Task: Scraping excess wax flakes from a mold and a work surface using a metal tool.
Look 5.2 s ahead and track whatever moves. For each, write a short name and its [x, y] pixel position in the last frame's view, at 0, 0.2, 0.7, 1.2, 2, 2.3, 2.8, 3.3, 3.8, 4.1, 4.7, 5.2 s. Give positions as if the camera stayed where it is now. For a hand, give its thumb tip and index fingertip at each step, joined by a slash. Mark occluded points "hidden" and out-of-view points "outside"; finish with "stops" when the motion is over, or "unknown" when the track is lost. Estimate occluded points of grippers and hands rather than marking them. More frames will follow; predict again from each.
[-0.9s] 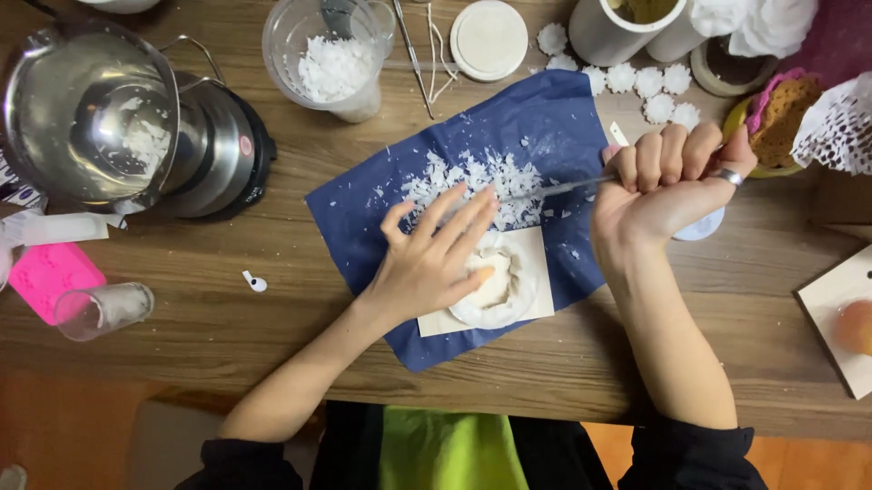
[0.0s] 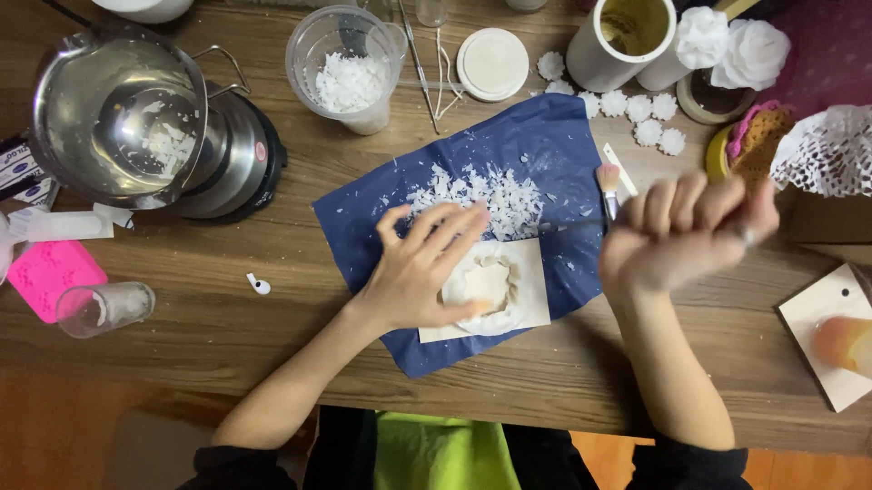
thin metal scraping tool: [583, 223] [552, 272] [490, 300] [512, 298] [456, 300] [469, 273] [495, 246] [519, 243] [527, 240] [537, 246] hidden hidden
left hand: [492, 302]/[485, 215] [486, 354]/[492, 231] [500, 354]/[489, 240] [473, 297]/[487, 247] [496, 353]/[482, 247] [493, 344]/[481, 247] [494, 347]/[481, 241] [506, 339]/[488, 240] [510, 338]/[491, 240] [503, 339]/[493, 240] [500, 337]/[499, 235] [503, 322]/[497, 236]
right hand: [762, 188]/[701, 239] [716, 302]/[642, 334] [557, 394]/[530, 387] [511, 408]/[535, 408] [496, 413]/[490, 396] [544, 329]/[524, 329] [603, 187]/[563, 231] [647, 208]/[582, 236] [612, 153]/[558, 212] [623, 155]/[577, 212] [593, 279]/[557, 317] [511, 342]/[503, 348]

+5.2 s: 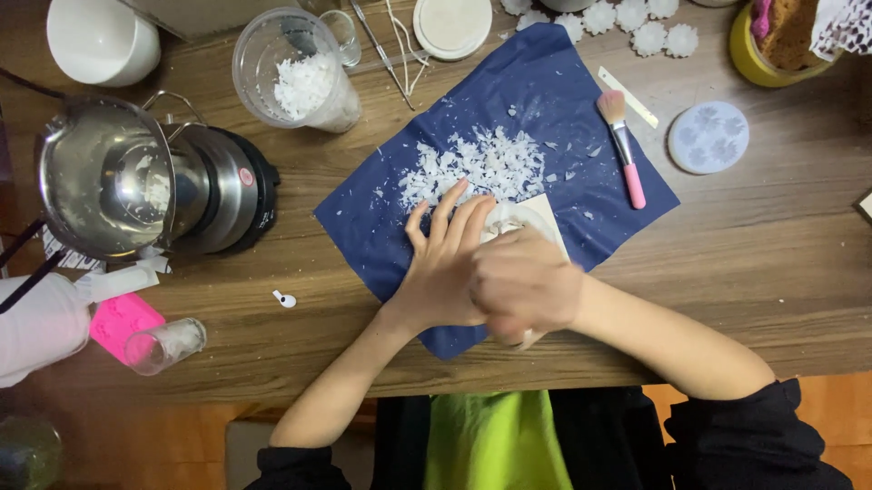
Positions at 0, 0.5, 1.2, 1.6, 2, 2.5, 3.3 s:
thin metal scraping tool: hidden hidden hidden [488, 204] [520, 237] [536, 208] [550, 173]
left hand: [521, 291]/[495, 203] [516, 297]/[494, 221] [511, 304]/[491, 218] [518, 308]/[487, 210] [517, 309]/[492, 210] [496, 242]/[495, 224] [522, 259]/[519, 213]
right hand: [498, 318]/[509, 321] [502, 219]/[503, 256] [425, 141]/[459, 199] [490, 38]/[496, 111] [683, 262]/[608, 289] [702, 96]/[660, 169] [699, 64]/[656, 139]

